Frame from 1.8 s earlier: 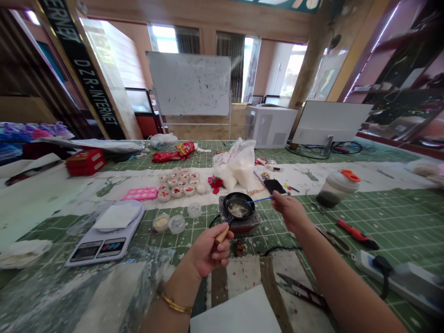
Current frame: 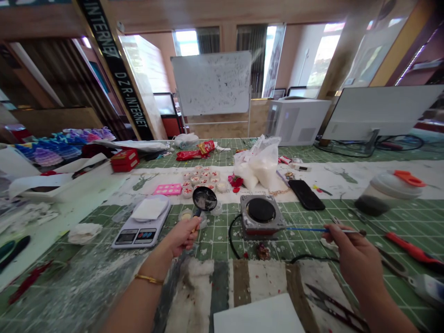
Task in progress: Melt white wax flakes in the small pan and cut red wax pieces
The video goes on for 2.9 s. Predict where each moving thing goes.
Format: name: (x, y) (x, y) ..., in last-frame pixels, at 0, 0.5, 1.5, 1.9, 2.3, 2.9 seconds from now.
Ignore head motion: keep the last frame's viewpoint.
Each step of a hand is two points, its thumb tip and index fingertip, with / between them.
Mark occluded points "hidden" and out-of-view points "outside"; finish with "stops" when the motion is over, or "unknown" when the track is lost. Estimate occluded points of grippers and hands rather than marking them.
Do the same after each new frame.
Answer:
small black pan with wooden handle: (204, 199) (212, 201) (226, 206) (221, 204) (220, 203) (218, 197)
thin blue stirring stick: (314, 229) (314, 231) (332, 237) (321, 236) (312, 235) (312, 235)
crumpled white tissue: (330, 246) (330, 246) (330, 246) (330, 246) (335, 242) (334, 238)
right hand: (330, 225)/(326, 229) (330, 227)/(326, 230) (333, 258)/(328, 242) (320, 260)/(314, 242) (340, 240)/(333, 232) (342, 239)/(333, 234)

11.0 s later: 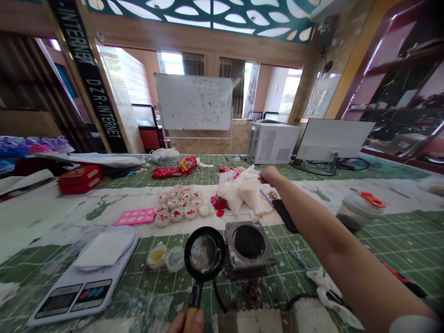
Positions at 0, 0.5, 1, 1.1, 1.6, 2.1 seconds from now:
white plastic spoon: hidden hidden (239, 183) (224, 203) (207, 242) (204, 241)
right hand: (256, 171)/(258, 173) (266, 169)/(265, 172) (254, 185)/(254, 184) (244, 202)/(243, 201) (232, 244)/(220, 241) (230, 247)/(219, 240)

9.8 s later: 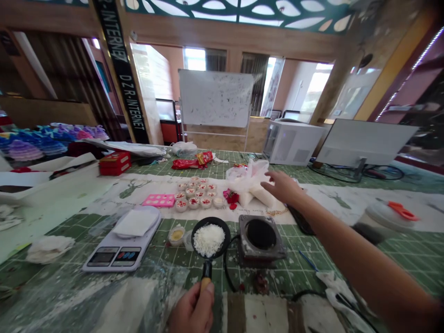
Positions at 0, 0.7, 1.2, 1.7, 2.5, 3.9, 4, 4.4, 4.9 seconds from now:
small black pan with wooden handle: (210, 239) (259, 232) (263, 233) stops
thin blue stirring stick: (308, 262) (308, 262) (308, 262) (311, 260) (329, 310) (279, 240) (283, 242) (291, 236) (292, 237)
left hand: (216, 280)/(210, 302) (269, 270)/(265, 291) (270, 260)/(272, 281) outside outside (231, 281)/(233, 280) (237, 283)/(237, 268) (230, 281)/(239, 272) outside
right hand: (262, 183)/(265, 175) (347, 309)/(335, 298) (365, 321)/(356, 318) (318, 262)/(321, 261) (336, 320)/(331, 311) (306, 258)/(297, 248) (307, 255)/(299, 246) (307, 252)/(299, 242) (311, 253)/(301, 242)

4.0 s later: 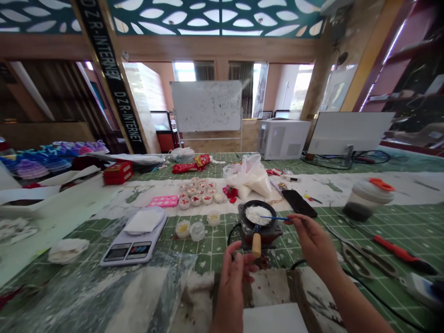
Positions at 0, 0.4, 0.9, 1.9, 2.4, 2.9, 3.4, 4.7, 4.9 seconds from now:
thin blue stirring stick: (276, 218) (282, 213) (284, 213) (274, 216) stops
small clear cup of yellow wax: (182, 228) (182, 228) (182, 228) (183, 228) (184, 210) (183, 208) hidden hidden (185, 211)
small clear cup of pale wax: (214, 218) (214, 218) (214, 218) (214, 218) (214, 218) (214, 218) (214, 219) (200, 206) (200, 207)
left hand: (237, 250)/(238, 244) (231, 249)/(239, 245) outside/(185, 296) (183, 226)/(182, 220) (185, 212)/(183, 206) (183, 208)/(182, 202) (213, 210)/(212, 203) (206, 204)/(203, 199) (228, 204)/(221, 216)

